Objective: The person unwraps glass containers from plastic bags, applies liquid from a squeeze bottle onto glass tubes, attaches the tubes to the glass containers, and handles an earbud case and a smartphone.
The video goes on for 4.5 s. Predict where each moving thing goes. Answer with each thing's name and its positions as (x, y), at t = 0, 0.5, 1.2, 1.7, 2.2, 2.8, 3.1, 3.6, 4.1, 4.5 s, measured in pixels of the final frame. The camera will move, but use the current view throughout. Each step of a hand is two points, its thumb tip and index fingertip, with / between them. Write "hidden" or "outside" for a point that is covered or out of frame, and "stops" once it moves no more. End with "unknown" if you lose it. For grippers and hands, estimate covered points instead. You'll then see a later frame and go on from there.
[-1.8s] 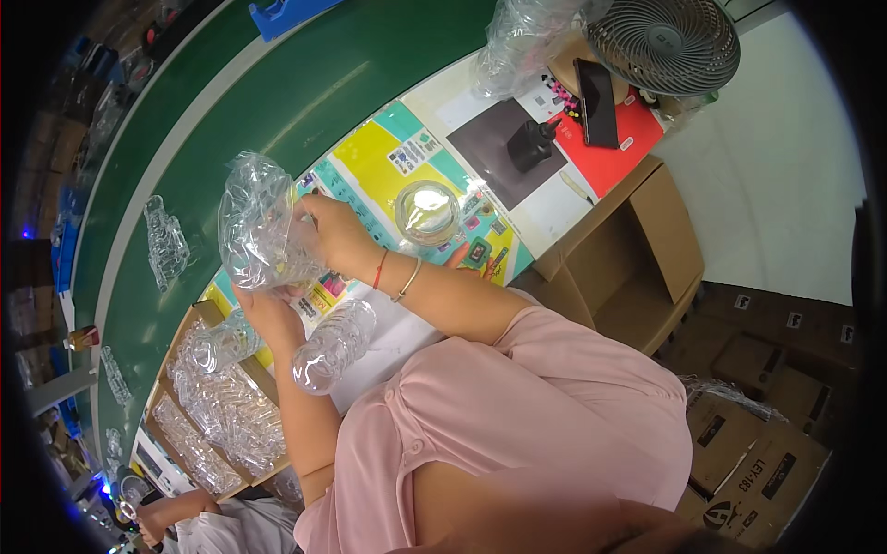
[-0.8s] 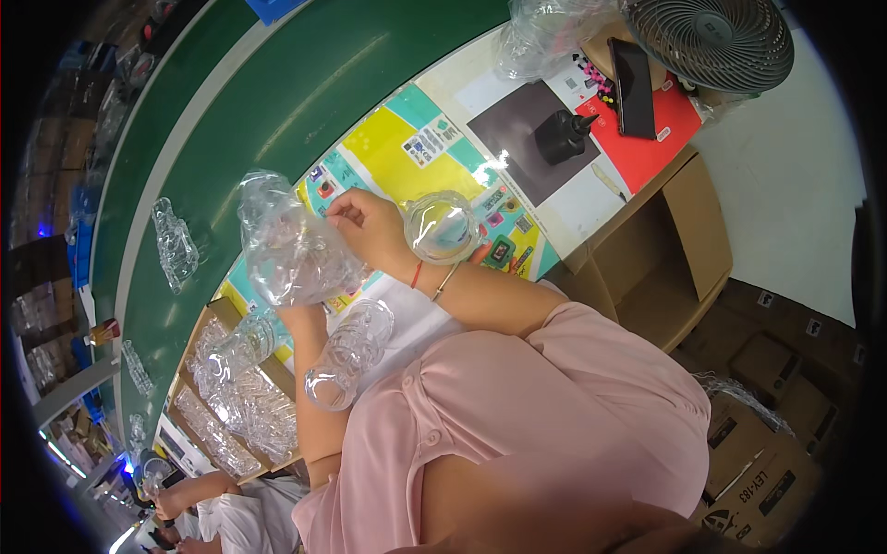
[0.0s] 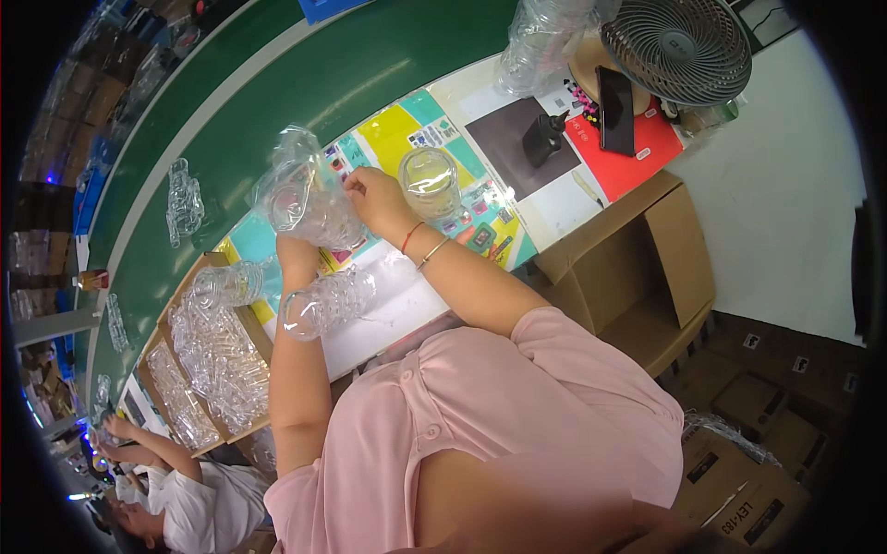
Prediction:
glass container in clear plastic bag: (308, 199) (315, 213) (307, 229) (302, 232) (310, 220) (303, 203) (307, 196) (348, 171) (330, 194) (324, 190)
clear glass container: (430, 181) (430, 181) (430, 181) (430, 181) (447, 227) (493, 262) (499, 279) (462, 214) (455, 204) (461, 205)
left hand: (319, 218)/(309, 205) (324, 224)/(316, 207) (330, 259)/(324, 247) (328, 260)/(320, 247) (330, 246)/(321, 231) (334, 226)/(323, 211) (326, 232)/(315, 218) (336, 232)/(330, 226) (342, 234)/(328, 210) (346, 238)/(326, 209)
right hand: (351, 194)/(348, 186) (369, 224)/(364, 199) (378, 268)/(370, 259) (446, 257)/(448, 192) (449, 278)/(430, 202) (475, 306)/(493, 225) (477, 308)/(520, 235) (461, 208)/(496, 146) (442, 218)/(469, 165) (441, 227)/(466, 173)

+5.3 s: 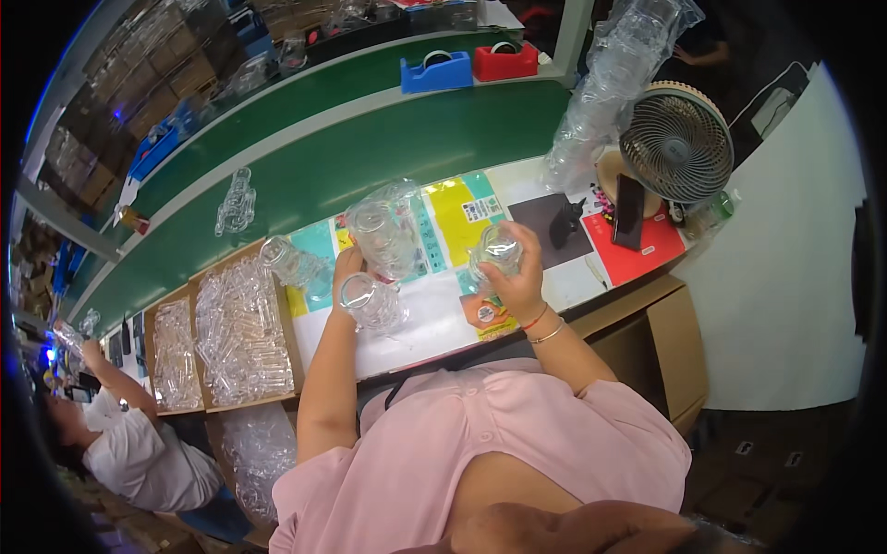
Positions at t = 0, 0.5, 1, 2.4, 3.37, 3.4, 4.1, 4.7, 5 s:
left hand: (377, 265)/(374, 251) (373, 262)/(370, 254) (371, 261)/(368, 251) (347, 321)/(306, 277) (247, 333)/(231, 308) (248, 331)/(232, 307) (244, 319)/(234, 297) (240, 299)/(235, 280) (234, 297)/(232, 277)

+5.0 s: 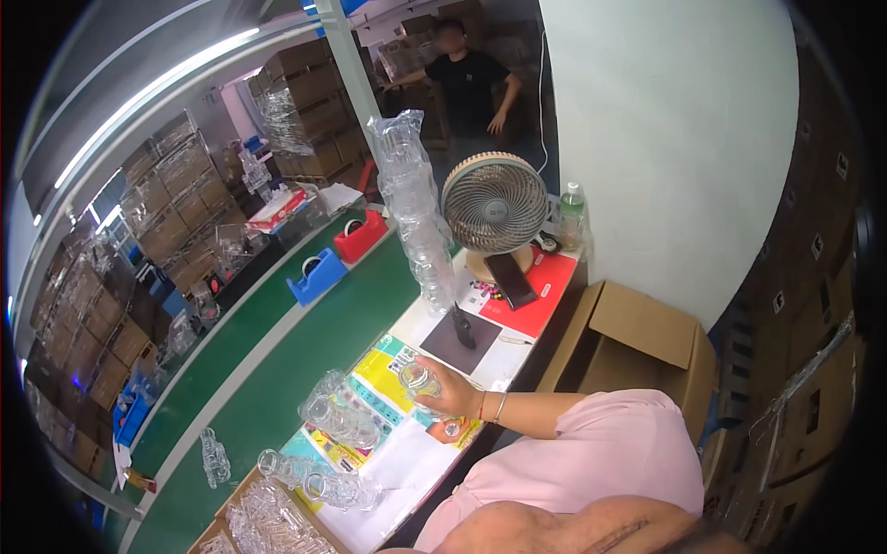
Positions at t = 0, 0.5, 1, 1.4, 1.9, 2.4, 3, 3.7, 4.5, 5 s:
clear plastic bag: hidden hidden hidden (373, 475) (451, 471) (448, 436) (420, 411) (415, 401) (409, 410) (413, 412)
left hand: (254, 501)/(246, 490) (239, 503)/(232, 493) (236, 539)/(226, 521) (323, 472)/(336, 467) (408, 452)/(401, 439) (393, 417)/(398, 422) (376, 380)/(378, 381) (400, 402)/(390, 392) (398, 410)/(392, 404) (400, 412)/(389, 406)
right hand: (419, 401)/(420, 358) (414, 401)/(414, 357) (454, 419)/(450, 374) (496, 445)/(465, 381) (474, 460)/(470, 455) (453, 382)/(442, 378) (407, 362)/(405, 355) (418, 382)/(413, 376) (442, 385)/(434, 375) (444, 397)/(433, 390)

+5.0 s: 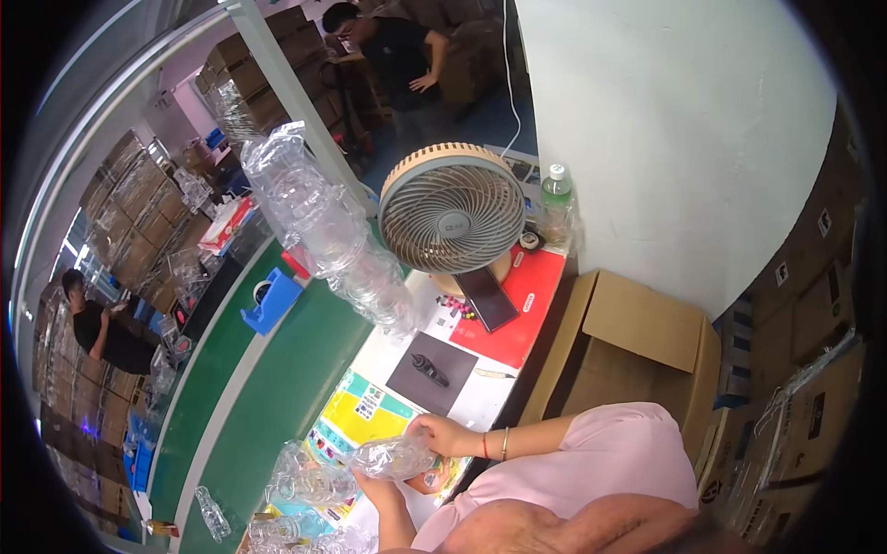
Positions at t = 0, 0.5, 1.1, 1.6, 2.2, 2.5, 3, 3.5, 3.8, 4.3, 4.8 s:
glass container in clear plastic bag: (309, 479) (309, 479) (309, 479) (309, 479) (347, 461) (392, 464) (390, 459) (394, 466) (391, 463) (407, 484) (372, 474)
clear glass container: (392, 458) (404, 460) (375, 482) (211, 473) (287, 497) (322, 520) (373, 509) (416, 512) (433, 511) (442, 489) (337, 544)
clear plastic bag: (392, 457) (404, 453) (410, 445) (211, 435) (316, 432) (343, 440) (372, 432) (378, 438) (380, 433) (395, 419) (317, 465)
left hand: (379, 457)/(367, 449) (394, 456)/(383, 449) (422, 471)/(403, 462) (400, 507)/(352, 510) (375, 459)/(335, 459) (425, 470)/(381, 450) (384, 471)/(394, 463) (376, 476)/(379, 464) (380, 469)/(376, 461) (344, 478)/(304, 459) (404, 451)/(349, 441)
right hand: (423, 440)/(410, 433) (433, 438)/(421, 431) (402, 456)/(386, 425) (233, 459)/(203, 388) (338, 448)/(326, 376) (364, 457)/(358, 395) (388, 455)/(395, 393) (390, 462)/(392, 402) (393, 461)/(392, 401) (406, 444)/(411, 384) (340, 488)/(316, 431)

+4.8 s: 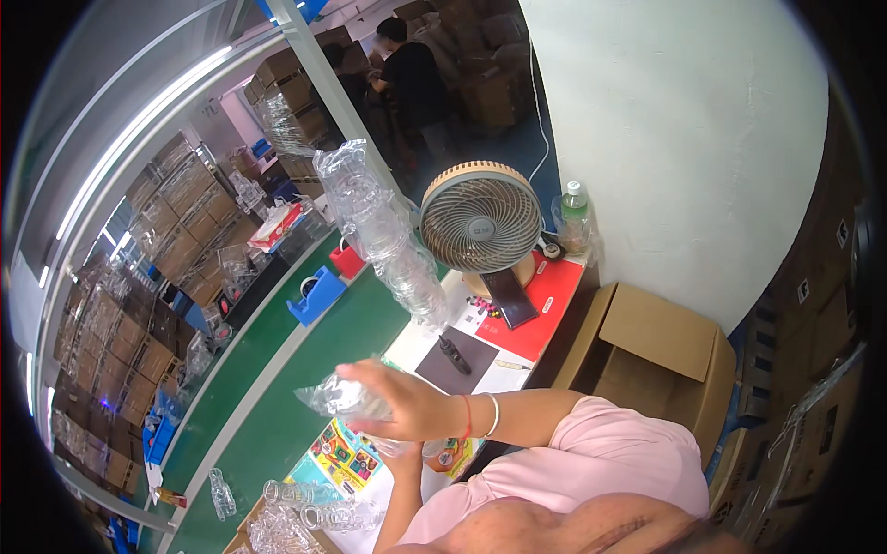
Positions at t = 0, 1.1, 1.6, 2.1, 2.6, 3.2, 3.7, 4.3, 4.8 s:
glass container in clear plastic bag: (391, 439) (415, 434) (398, 446) (393, 446) (391, 441) (413, 433) (384, 367) (385, 380) (385, 380)
clear glass container: (358, 402) (363, 412) (341, 441) (333, 436) (330, 421) (366, 401) (342, 337) (344, 351) (344, 351)
clear plastic bag: (346, 400) (360, 413) (337, 445) (328, 439) (329, 423) (365, 403) (340, 338) (344, 352) (344, 352)
left hand: (423, 429)/(373, 416) (443, 448)/(421, 430) (448, 445)/(423, 432) (446, 446)/(427, 435) (443, 448)/(425, 426) (444, 438)/(428, 419) (415, 383)/(390, 372) (435, 464)/(412, 451) (416, 533)/(406, 526)
right hand: (362, 427)/(352, 367) (400, 391)/(376, 332) (360, 440)/(334, 380) (352, 421)/(335, 382) (374, 430)/(349, 396) (410, 426)/(388, 369) (494, 420)/(484, 403) (490, 412)/(483, 403) (491, 397)/(483, 382)

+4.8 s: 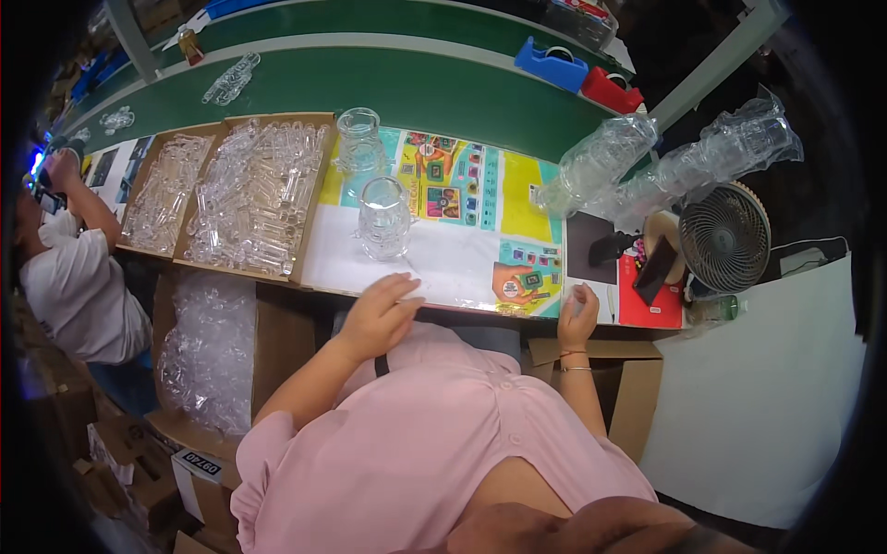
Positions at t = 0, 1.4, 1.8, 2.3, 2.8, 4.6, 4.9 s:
clear glass container: (384, 219) (398, 203) (414, 176) (431, 167) stops
small glass tube: hidden hidden hidden hidden hidden (426, 270) (429, 289)
left hand: (409, 313)/(419, 301) (265, 241)/(267, 225) (262, 245)/(265, 233) (280, 245)/(278, 230) (258, 248)/(250, 232) (404, 265)/(400, 244) (408, 290)/(407, 272)
right hand: (572, 298)/(584, 284) (377, 229)/(398, 171) (393, 198)/(419, 144) (421, 182)/(449, 131) (473, 273)/(472, 243) (569, 327)/(592, 316) (593, 264)/(629, 255)

